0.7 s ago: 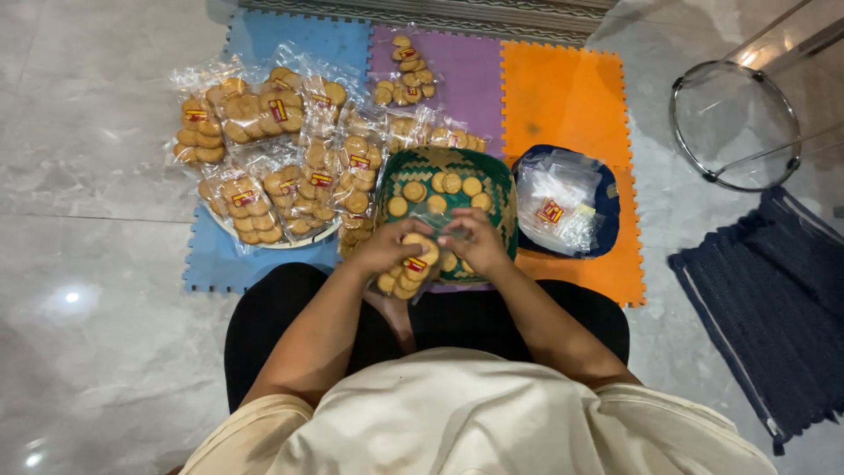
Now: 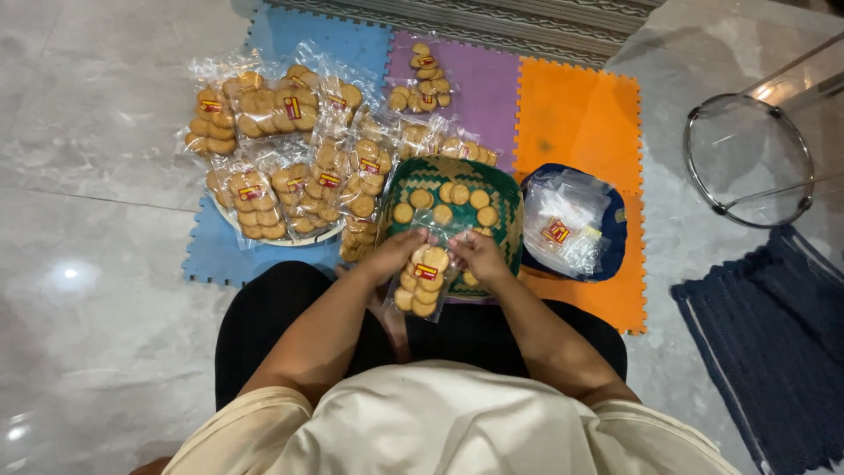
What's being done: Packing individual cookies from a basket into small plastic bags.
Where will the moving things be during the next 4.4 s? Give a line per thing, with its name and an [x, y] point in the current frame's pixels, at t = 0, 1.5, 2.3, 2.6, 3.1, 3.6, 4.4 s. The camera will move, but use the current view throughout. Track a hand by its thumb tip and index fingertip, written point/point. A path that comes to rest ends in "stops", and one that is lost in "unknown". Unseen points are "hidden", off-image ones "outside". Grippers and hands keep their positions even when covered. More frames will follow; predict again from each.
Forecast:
clear plastic bag of cookies with red label: [423, 276] [438, 282] [439, 288] [439, 285] [439, 291] [439, 286] [450, 294]
left hand: [427, 232]/[437, 243] [414, 240]/[420, 240] [431, 249]/[435, 242] [426, 245]/[431, 242] [429, 250]/[434, 245] [424, 246]/[428, 243] [430, 257]/[436, 253]

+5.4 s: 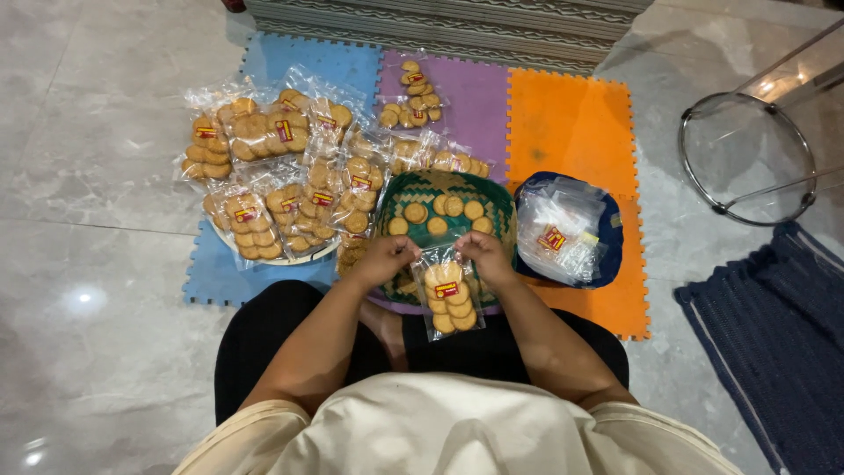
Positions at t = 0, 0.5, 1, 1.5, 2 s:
clear plastic bag of cookies with red label: [448, 292] [455, 292] [452, 287] [431, 265] [440, 221]
left hand: [415, 257]/[419, 256] [426, 257]/[429, 254] [427, 248]/[430, 254] [405, 229]/[410, 226] [381, 229]/[386, 213]
right hand: [457, 244]/[456, 244] [452, 244]/[459, 246] [462, 236]/[461, 242] [437, 287]/[440, 263] [452, 237]/[468, 220]

